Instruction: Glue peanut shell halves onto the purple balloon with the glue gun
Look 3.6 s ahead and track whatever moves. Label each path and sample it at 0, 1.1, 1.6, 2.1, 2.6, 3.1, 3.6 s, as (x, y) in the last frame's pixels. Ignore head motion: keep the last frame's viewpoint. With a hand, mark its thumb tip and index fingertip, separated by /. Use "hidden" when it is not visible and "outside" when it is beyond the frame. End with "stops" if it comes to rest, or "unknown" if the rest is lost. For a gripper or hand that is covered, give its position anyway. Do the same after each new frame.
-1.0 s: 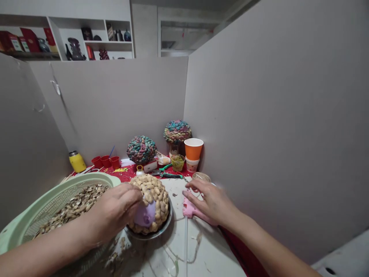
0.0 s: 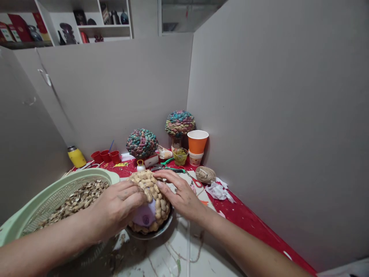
left hand: (139, 204)/(149, 207) (136, 192)/(138, 169) (136, 194)/(140, 171) stops
right hand: (158, 182)/(152, 178) (158, 186)/(152, 180) (151, 198)/(148, 177) stops

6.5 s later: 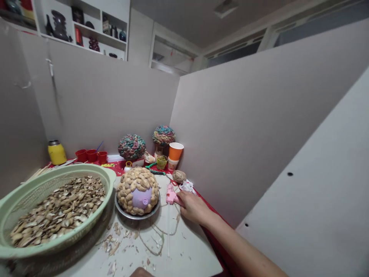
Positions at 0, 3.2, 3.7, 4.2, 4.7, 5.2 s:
pink glue gun: (172, 195) (174, 180) (174, 179) (176, 179) (175, 178) (172, 180)
right hand: (176, 204)/(177, 200) (168, 183)/(165, 187) (167, 183)/(165, 188) (169, 182)/(167, 184) (169, 181)/(165, 184) (165, 183)/(162, 184)

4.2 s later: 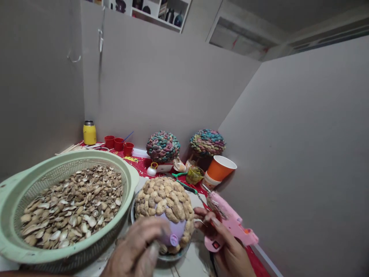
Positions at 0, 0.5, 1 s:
pink glue gun: (228, 219) (230, 220) (217, 214)
right hand: (212, 216)/(205, 216) (215, 218)/(204, 215) (205, 214)/(196, 209)

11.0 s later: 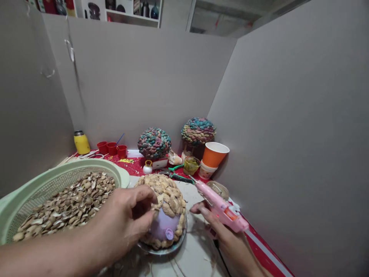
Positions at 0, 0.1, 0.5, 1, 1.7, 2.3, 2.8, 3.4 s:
pink glue gun: hidden (233, 209) (242, 258) (239, 265) (241, 266) (228, 258) outside (215, 268)
peanut shell half: (157, 207) (165, 232) (207, 267) outside outside outside outside outside
left hand: (156, 215)/(154, 222) (172, 232)/(161, 236) outside/(196, 269) outside outside/(199, 269) outside/(189, 273) outside/(194, 276) outside/(174, 267)

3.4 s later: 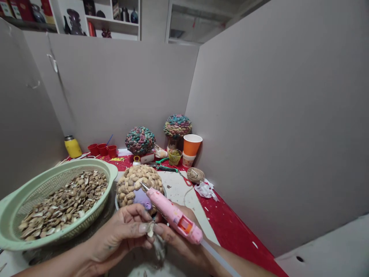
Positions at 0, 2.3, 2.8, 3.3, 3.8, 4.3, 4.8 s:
pink glue gun: (172, 215) hidden hidden (162, 207) (157, 210) stops
peanut shell half: (151, 229) hidden (141, 215) (126, 192) (128, 196) stops

